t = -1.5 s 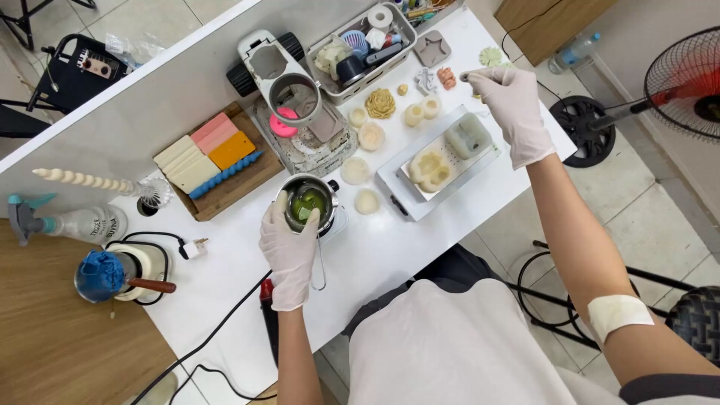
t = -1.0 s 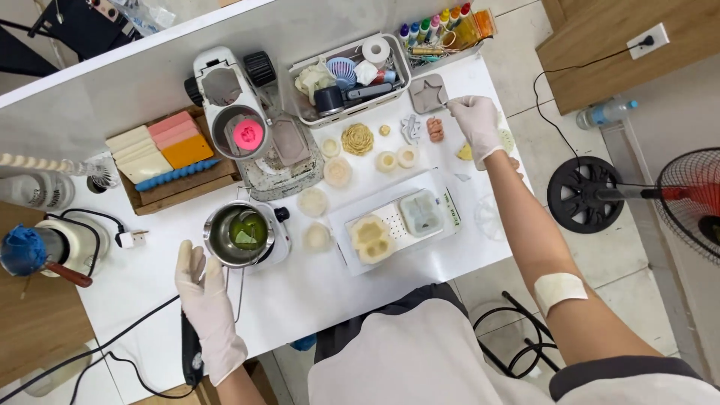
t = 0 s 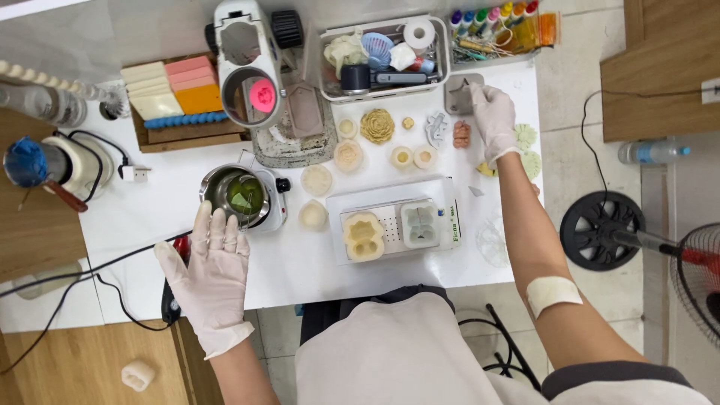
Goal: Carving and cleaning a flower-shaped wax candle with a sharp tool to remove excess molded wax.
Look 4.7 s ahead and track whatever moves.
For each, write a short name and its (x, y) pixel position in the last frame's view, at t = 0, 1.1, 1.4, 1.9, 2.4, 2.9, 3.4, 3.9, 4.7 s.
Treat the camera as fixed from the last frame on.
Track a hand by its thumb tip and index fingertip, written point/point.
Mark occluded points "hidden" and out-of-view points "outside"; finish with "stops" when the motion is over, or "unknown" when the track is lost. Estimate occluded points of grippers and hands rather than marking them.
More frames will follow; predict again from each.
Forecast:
steel melting pot with wire handle: (235, 197) (235, 197) (235, 197) (235, 197) (242, 205) (249, 201) stops
small metal spoon: hidden (209, 207) (209, 207) (238, 203) (241, 197) (242, 205) (230, 206) (230, 210) (230, 213)
left hand: (157, 245)/(207, 206) (129, 253)/(141, 210) (128, 233)/(150, 196) (198, 256)/(218, 252) (239, 248)/(252, 245) (249, 243)/(271, 243) stops
right hand: (473, 85)/(476, 90) (164, 331)/(189, 327) (165, 327)/(181, 327) (249, 220)/(269, 211) (258, 193)/(264, 188) (254, 189)/(259, 184) (250, 196)/(250, 189) (247, 202)/(246, 195) (245, 203)/(247, 197)

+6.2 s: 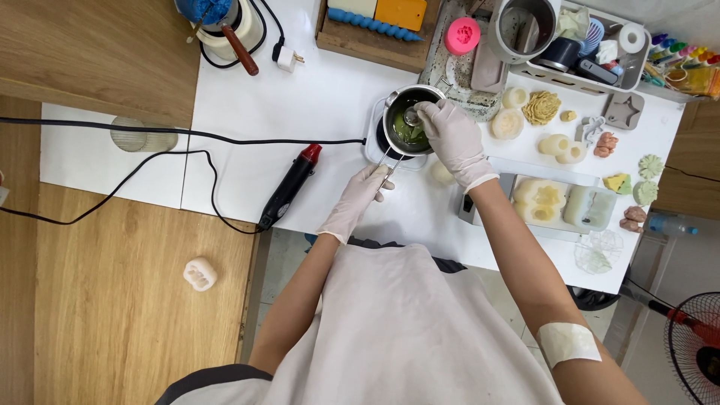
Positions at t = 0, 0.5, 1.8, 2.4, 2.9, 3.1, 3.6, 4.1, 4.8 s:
steel melting pot with wire handle: (413, 120) (412, 121) (414, 119) (415, 119) (424, 121) (429, 122) (434, 125) (445, 132) (445, 132)
small metal spoon: (413, 115) (418, 116) (425, 121) (424, 124) (432, 106) (435, 117) (440, 117) (448, 137) (448, 137)
left hand: (385, 167)/(392, 174) (385, 168)/(391, 175) (387, 168)/(390, 174) (387, 168)/(391, 174) (375, 165)/(389, 174) (372, 164)/(385, 172) (368, 163)/(376, 169) (337, 156)/(334, 169) (456, 211)/(433, 215)
right hand: (420, 117)/(419, 112) (428, 117)/(427, 108) (437, 100)/(441, 100) (431, 108)/(435, 107) (442, 127)/(438, 112) (441, 126)/(438, 116) (452, 116)/(453, 114) (480, 160)/(491, 144) (505, 286)/(513, 273)

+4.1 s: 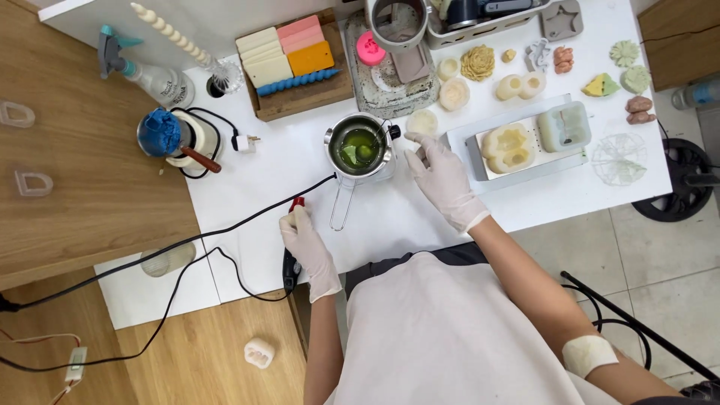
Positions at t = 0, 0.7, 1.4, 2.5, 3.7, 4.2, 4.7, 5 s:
large yellowish silicone mold: (509, 149) (509, 149) (509, 149) (477, 162) (712, 64) (583, 36) (602, 28) (602, 28)
left hand: (300, 208)/(304, 219) (404, 209)/(382, 223) (449, 220)/(426, 246) (477, 213)/(468, 231) (480, 185)/(436, 136) (504, 189)/(437, 151) (555, 157)/(533, 151) (703, 160)/(663, 168)
right hand: (408, 154)/(412, 135) (490, 253)/(492, 237) (554, 215)/(553, 193) (503, 195)/(497, 135) (700, 75)/outside (584, 50)/(586, 13) (616, 30)/outside (702, 34)/(664, 30)

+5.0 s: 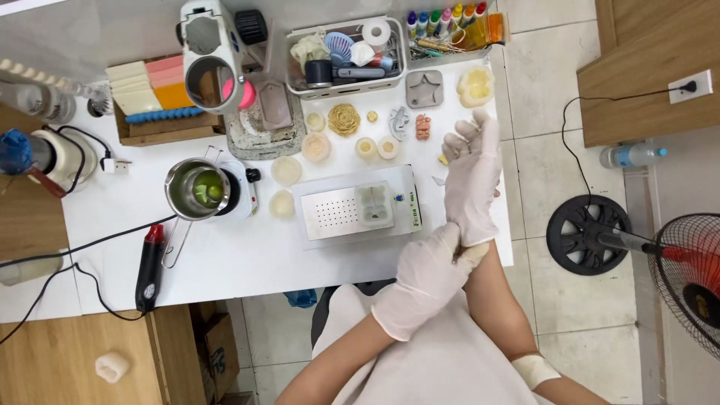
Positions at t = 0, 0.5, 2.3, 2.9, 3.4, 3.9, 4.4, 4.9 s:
pale green daisy-shaped wax candle: (482, 130) (482, 130) (482, 130) (482, 130) (482, 130) (480, 139) (481, 140) (399, 179)
wooden-handled awl: hidden hidden hidden (505, 184) (486, 154) (483, 144) (497, 134) (477, 158)
left hand: (480, 250)/(454, 250) (451, 273)/(435, 272) (352, 240)/(355, 263) (371, 249)/(365, 268) (358, 251)/(349, 268) (363, 250)/(352, 260) (366, 238)/(360, 232) (383, 170)/(396, 149)
right hand: (494, 124)/(477, 112) (441, 114)/(427, 119) unknown

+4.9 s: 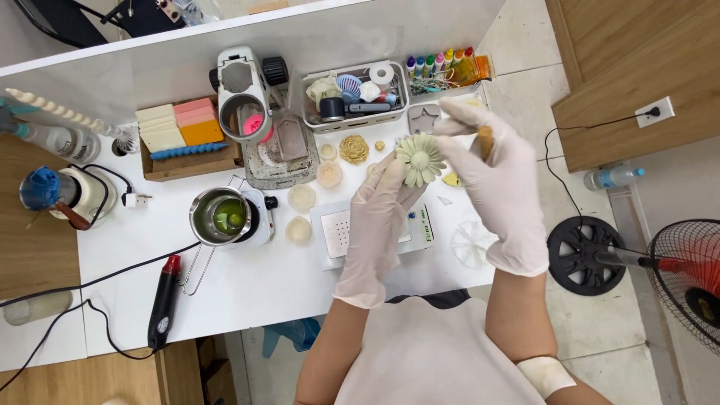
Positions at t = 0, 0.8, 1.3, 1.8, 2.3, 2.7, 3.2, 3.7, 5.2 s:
pale green daisy-shaped wax candle: (420, 159) (357, 177) (364, 187) (367, 188) (369, 187) (371, 189) (370, 190) (370, 189) (377, 187)
wooden-handled awl: (485, 141) (454, 273) (445, 297) (445, 295) (450, 286) (450, 284) (451, 280) (447, 278) (446, 275)
left hand: (397, 165)/(405, 149) (327, 199)/(344, 171) (329, 207)/(351, 179) (334, 209)/(353, 180) (338, 210)/(355, 178) (341, 211)/(357, 178) (341, 210)/(358, 179) (342, 211)/(361, 179) (350, 212)/(365, 176)
right hand: (441, 143)/(445, 109) (420, 254)/(418, 226) (419, 295)/(410, 246) (411, 284)/(407, 246) (416, 267)/(411, 241) (417, 267)/(410, 239) (417, 263)/(409, 240) (415, 259)/(408, 233) (407, 253)/(407, 232)

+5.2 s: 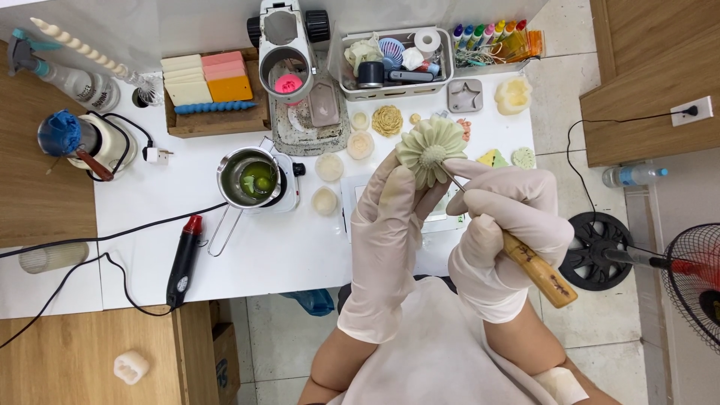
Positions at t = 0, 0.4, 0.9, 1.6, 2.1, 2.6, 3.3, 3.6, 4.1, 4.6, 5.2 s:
pale green daisy-shaped wax candle: (432, 151) (435, 153) (436, 153) (456, 139) (459, 113) (405, 142) (404, 147) (413, 175) (451, 207) (406, 170) (393, 164)
wooden-handled awl: (514, 245) (515, 243) (512, 233) (552, 203) (541, 169) (490, 184) (458, 187) (454, 189) (450, 191) (445, 193) (434, 190)
left hand: (402, 175)/(417, 138) (401, 176)/(422, 138) (401, 176)/(426, 137) (324, 170)/(325, 160) (241, 174)/(240, 174) (355, 168)/(361, 117) (388, 171)/(398, 128) (397, 208)/(345, 138) (454, 246)/(433, 176) (406, 184)/(407, 136) (360, 198)/(384, 146)
right hand: (477, 217)/(467, 199) (478, 214)/(468, 195) (471, 192)/(466, 185) (518, 177)/(505, 176) (508, 156)/(503, 154) (461, 174)/(465, 167) (440, 195)/(463, 178) (442, 197)/(469, 184) (457, 183)/(480, 189) (435, 195)/(456, 183) (420, 199)/(445, 186)

